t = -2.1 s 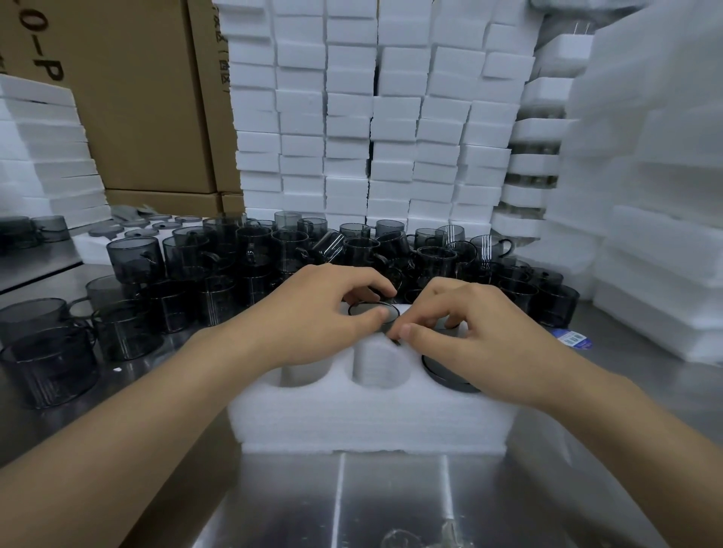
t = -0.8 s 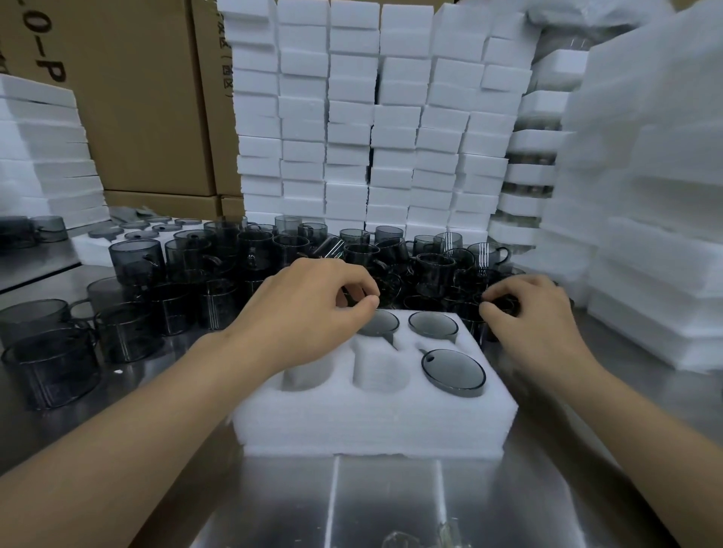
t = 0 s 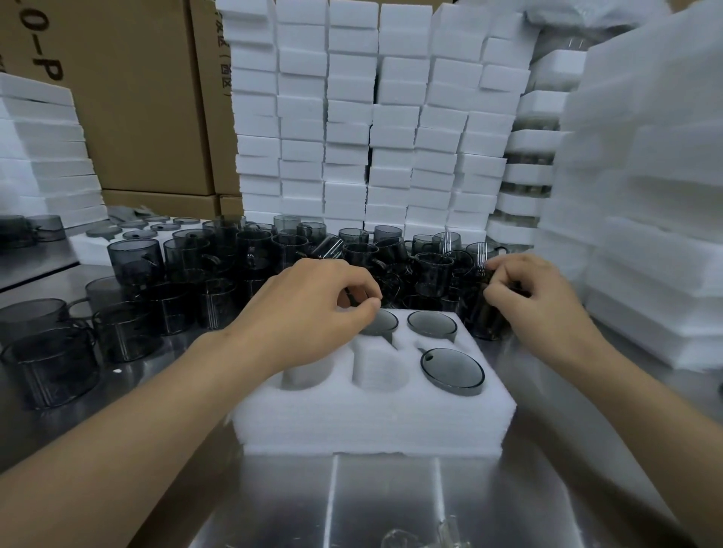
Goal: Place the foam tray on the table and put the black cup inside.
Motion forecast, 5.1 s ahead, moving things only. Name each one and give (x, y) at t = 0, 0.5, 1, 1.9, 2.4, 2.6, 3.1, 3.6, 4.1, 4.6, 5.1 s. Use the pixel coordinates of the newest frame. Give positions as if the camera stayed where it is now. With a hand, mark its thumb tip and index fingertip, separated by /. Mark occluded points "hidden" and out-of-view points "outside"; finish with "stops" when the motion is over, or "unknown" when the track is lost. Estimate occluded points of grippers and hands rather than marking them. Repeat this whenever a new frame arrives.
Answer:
smoky black glass cup: (497, 299) (421, 274) (410, 256) (412, 242) (409, 231) (408, 225) (419, 224) (411, 209) (400, 205) stops
left hand: (373, 296)/(379, 302) (388, 295)/(393, 234) (380, 275)/(376, 257) (364, 256)/(354, 256) (357, 251)/(349, 251) (364, 248)/(357, 244) (390, 252)/(369, 220) (380, 234)/(366, 213) (359, 217)/(361, 223) (354, 217)/(363, 231) (368, 229)/(377, 248)
right hand: (487, 291)/(499, 308) (436, 291)/(429, 282) (433, 282)/(436, 251) (430, 276)/(443, 233) (432, 270)/(449, 217) (430, 273)/(448, 205) (417, 285)/(456, 196) (429, 277)/(450, 210) (439, 286)/(453, 207) (440, 292)/(448, 204) (436, 302)/(437, 205)

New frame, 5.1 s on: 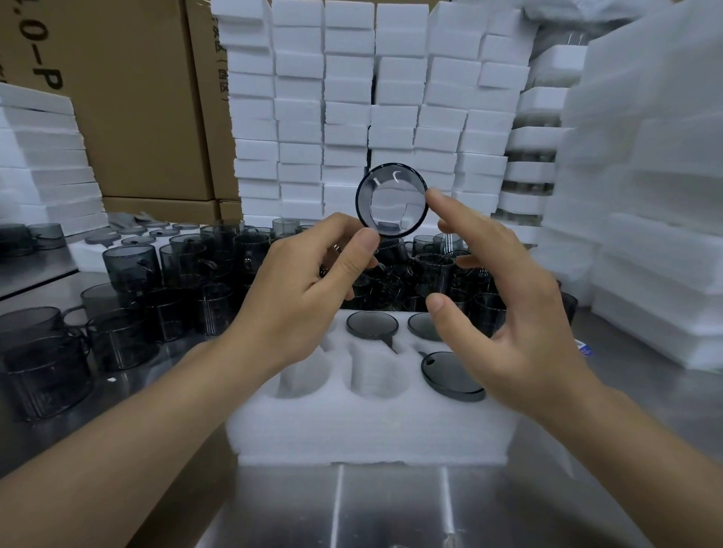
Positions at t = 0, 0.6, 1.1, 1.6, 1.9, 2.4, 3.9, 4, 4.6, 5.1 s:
smoky black glass cup: (392, 200) (380, 227) (403, 264) (412, 251) (411, 241) (412, 252) (418, 276) (420, 271) (391, 304) (377, 344)
left hand: (364, 229)/(374, 248) (402, 263)/(379, 199) (416, 298)/(410, 227) (399, 285)/(392, 216) (397, 274)/(386, 205) (389, 278)/(394, 206) (401, 304)/(411, 231) (401, 301)/(406, 234) (368, 244)/(375, 275) (355, 228)/(368, 277)
right hand: (435, 303)/(435, 203) (425, 293)/(429, 222) (424, 308)/(415, 230) (430, 289)/(447, 217) (425, 285)/(442, 219) (427, 290)/(449, 231) (408, 305)/(412, 239) (406, 301)/(415, 236) (398, 296)/(384, 260) (384, 383)/(363, 319)

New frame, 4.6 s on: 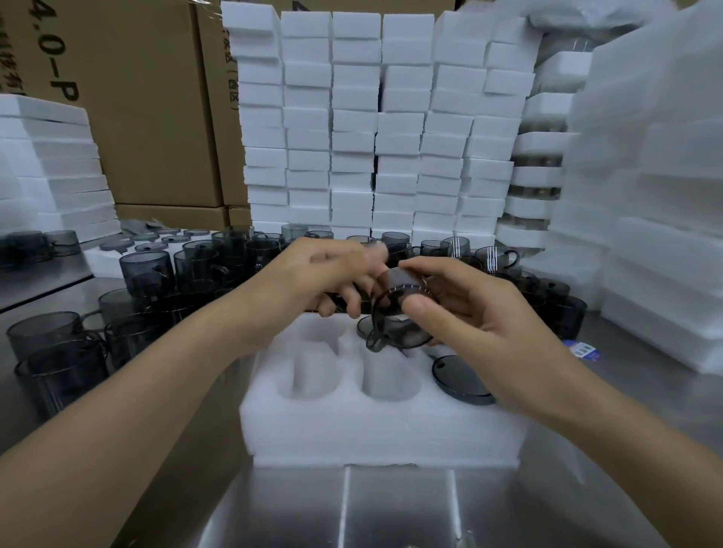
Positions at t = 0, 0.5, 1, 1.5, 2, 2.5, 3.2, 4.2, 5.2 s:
smoky black glass cup: (401, 308) (386, 348) (385, 361) (387, 363) (389, 363) (387, 367) (386, 372) stops
left hand: (380, 250)/(386, 280) (366, 234)/(378, 282) (359, 236)/(374, 276) (366, 245)/(375, 283) (367, 252)/(378, 283) (368, 260)/(378, 287) (367, 263)/(378, 286) (324, 266)/(337, 268) (253, 279)/(251, 256)
right hand: (409, 300)/(395, 265) (396, 386)/(375, 323) (394, 378)/(401, 354) (385, 381)/(419, 377) (384, 392)/(421, 390) (375, 395)/(414, 385) (369, 388)/(354, 349) (460, 298)/(451, 295) (472, 315)/(478, 290)

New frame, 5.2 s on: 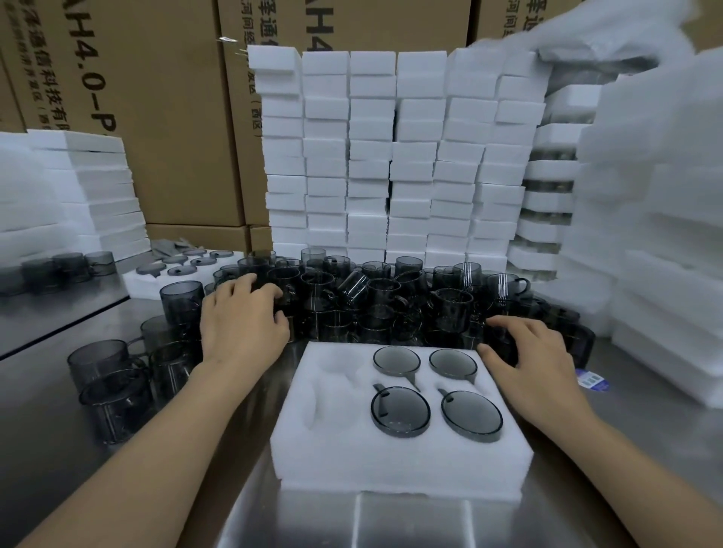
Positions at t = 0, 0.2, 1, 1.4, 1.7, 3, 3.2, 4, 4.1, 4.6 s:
smoky black glass cup: hidden hidden (384, 293) (426, 297) (444, 294) (386, 222) (371, 217) (339, 210) (342, 208) (349, 216)
left hand: (277, 308)/(274, 286) (260, 310)/(274, 282) (392, 289)/(387, 262) (397, 270)/(390, 252) (390, 268)/(399, 268) (369, 258)/(376, 251) (361, 255)/(366, 249) (359, 246)/(375, 252) (359, 244)/(376, 251) (366, 251)/(379, 258)
right hand: (482, 345)/(488, 320) (481, 346)/(486, 321) (472, 318)/(473, 288) (429, 333)/(449, 275) (441, 326)/(462, 269) (449, 325)/(463, 252) (447, 327)/(457, 255) (446, 334)/(444, 270) (446, 334)/(443, 272) (445, 338)/(439, 276)

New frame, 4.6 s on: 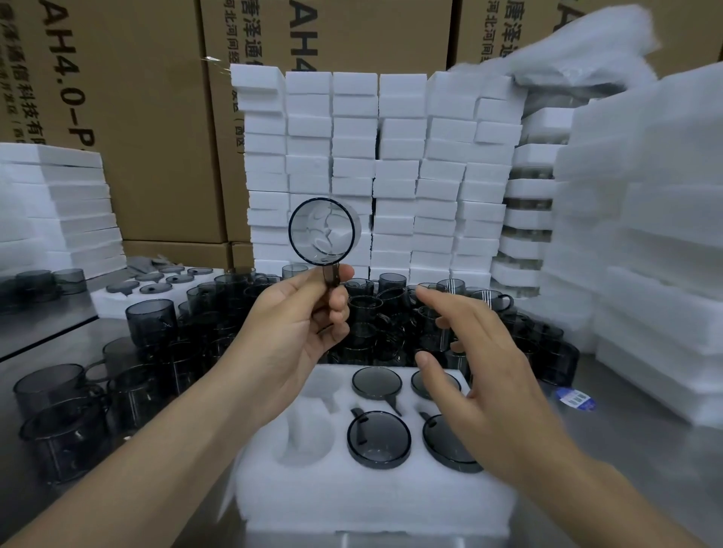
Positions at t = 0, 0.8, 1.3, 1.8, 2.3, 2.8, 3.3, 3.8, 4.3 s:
smoky black glass cup: (324, 230) (363, 232) (404, 267) (409, 323) (421, 318) (413, 313) (413, 309) (422, 325) (415, 311)
left hand: (342, 267)/(356, 274) (350, 269)/(362, 278) (375, 294)/(384, 302) (364, 285)/(376, 321) (411, 346)/(405, 274) (397, 347)/(401, 288) (393, 338)/(400, 266) (397, 352)/(412, 289) (393, 303)/(403, 324)
right hand: (426, 357)/(419, 292) (424, 361)/(413, 300) (420, 355)/(443, 270) (408, 360)/(428, 284) (419, 350)/(440, 295) (417, 353)/(432, 293) (417, 349)/(442, 301) (417, 352)/(436, 302) (420, 347)/(434, 288)

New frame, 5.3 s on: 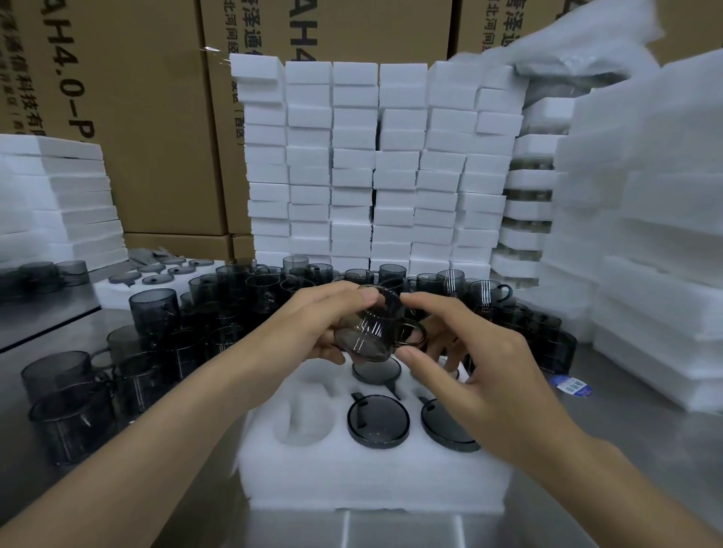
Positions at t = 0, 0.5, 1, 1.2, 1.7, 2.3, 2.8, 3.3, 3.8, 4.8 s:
white foam tray: (376, 431) (376, 431) (376, 431) (376, 431) (379, 430) (401, 439) (418, 435) stops
smoky black glass cup: (371, 324) (374, 323) (384, 331) (387, 339) (351, 324) (348, 330) (359, 356) (353, 372) (355, 381) (350, 384)
left hand: (379, 286)/(388, 305) (392, 304)/(381, 317) (405, 369)/(371, 311) (403, 378)/(388, 322) (364, 315)/(361, 315) (354, 311)/(351, 327) (365, 317)/(362, 356) (376, 372)/(359, 360) (365, 410)/(360, 360) (364, 384)/(355, 365)
right hand: (404, 348)/(401, 294) (415, 343)/(405, 305) (394, 348)/(396, 301) (394, 350)/(397, 324) (407, 352)/(406, 376) (430, 385)/(415, 383) (433, 354)/(455, 386) stops

